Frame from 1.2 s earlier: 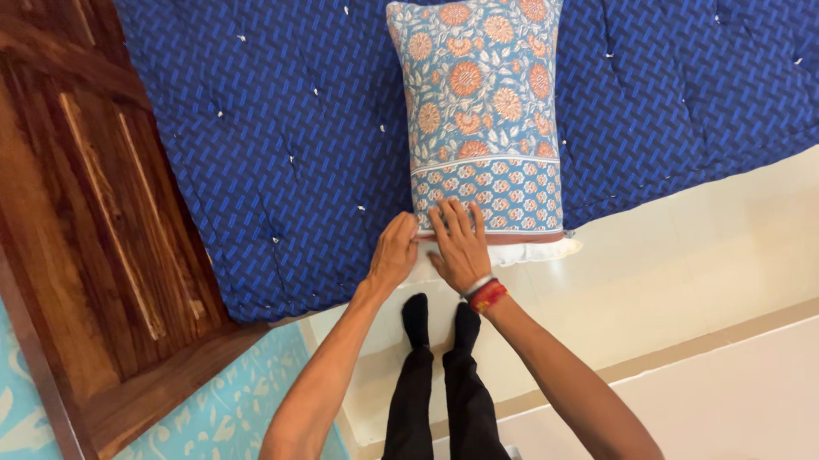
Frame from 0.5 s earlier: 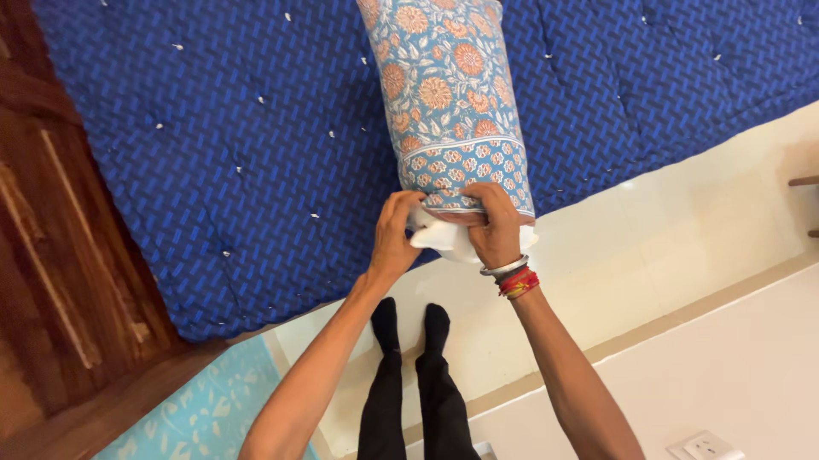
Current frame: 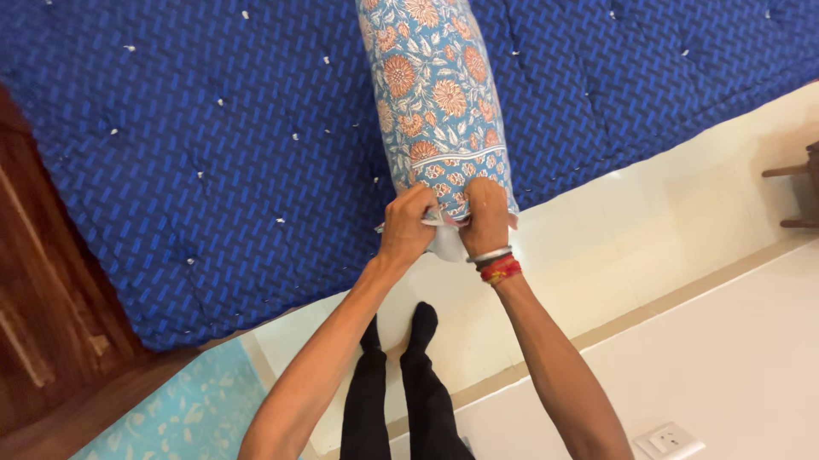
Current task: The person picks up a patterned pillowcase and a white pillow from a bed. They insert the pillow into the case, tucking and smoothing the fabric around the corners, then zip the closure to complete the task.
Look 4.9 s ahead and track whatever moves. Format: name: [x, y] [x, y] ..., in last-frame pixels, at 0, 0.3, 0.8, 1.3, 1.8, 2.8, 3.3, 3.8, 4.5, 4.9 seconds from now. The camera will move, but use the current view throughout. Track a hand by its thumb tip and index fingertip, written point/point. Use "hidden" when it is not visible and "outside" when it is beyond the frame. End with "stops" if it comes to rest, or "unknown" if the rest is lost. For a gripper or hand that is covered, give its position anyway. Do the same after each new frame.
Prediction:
blue and orange floral pillowcase: [435, 96] [431, 101] [429, 92] [412, 78] [377, 86] [372, 97] [383, 149] [387, 160] [470, 98] [535, 120]
white pillow: [447, 243] [442, 245] [447, 241] [419, 226] [387, 234] [377, 241] [387, 288] [369, 297] [357, 299] [440, 247]
left hand: [434, 215]/[431, 202] [419, 226]/[393, 195] [436, 224]/[429, 218] [371, 223]/[370, 228] [300, 228]/[327, 221] [297, 181]/[281, 184] [389, 202]/[330, 180] [362, 208]/[306, 187] [503, 169]/[479, 117] [561, 183]/[571, 156]
right hand: [448, 204]/[467, 194] [477, 199]/[490, 207] [461, 179]/[476, 180] [432, 243]/[459, 225] [385, 263]/[385, 257] [461, 173]/[470, 171] [353, 170]/[358, 122] [336, 170]/[343, 125] [515, 146]/[494, 145] [617, 134]/[587, 133]

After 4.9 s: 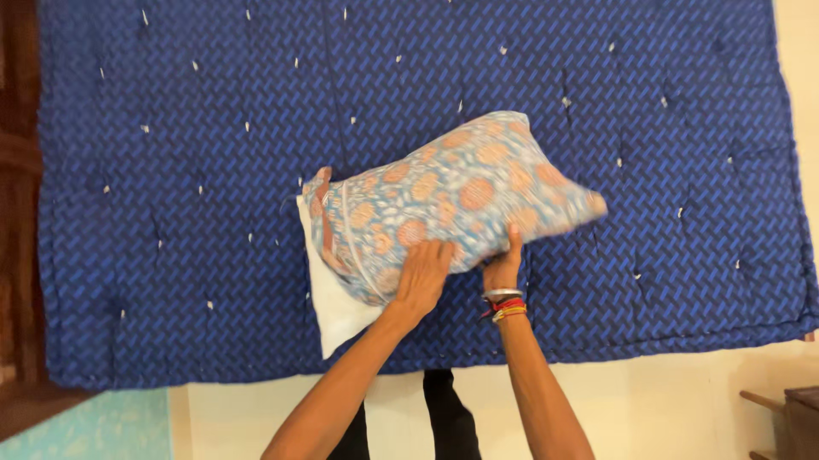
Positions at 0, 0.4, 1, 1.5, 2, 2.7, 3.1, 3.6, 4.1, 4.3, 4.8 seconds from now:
blue and orange floral pillowcase: [442, 204] [460, 212] [492, 239] [510, 229] [497, 241] [494, 257] [467, 269] [464, 264] [447, 269] [452, 272] [461, 259]
white pillow: [337, 307] [364, 327] [361, 202] [375, 185] [373, 182] [371, 203] [347, 210] hidden hidden hidden hidden
left hand: [446, 268]/[455, 245] [368, 240]/[340, 248] [360, 288]/[375, 289] [402, 328]/[408, 326] [390, 316]/[392, 315] [369, 284]/[383, 282] [348, 244]/[367, 245] [352, 226]/[357, 227] [338, 237]/[348, 234] [351, 260]/[363, 258] [348, 272]/[360, 271]
right hand: [521, 230]/[501, 223] [507, 248]/[512, 254] [384, 227]/[386, 215] [401, 229]/[396, 212] [397, 230]/[393, 215] [397, 246]/[396, 235] [376, 215]/[376, 199] [355, 222]/[369, 220] [343, 227]/[350, 220] [343, 227]/[342, 218] [364, 224]/[366, 213]

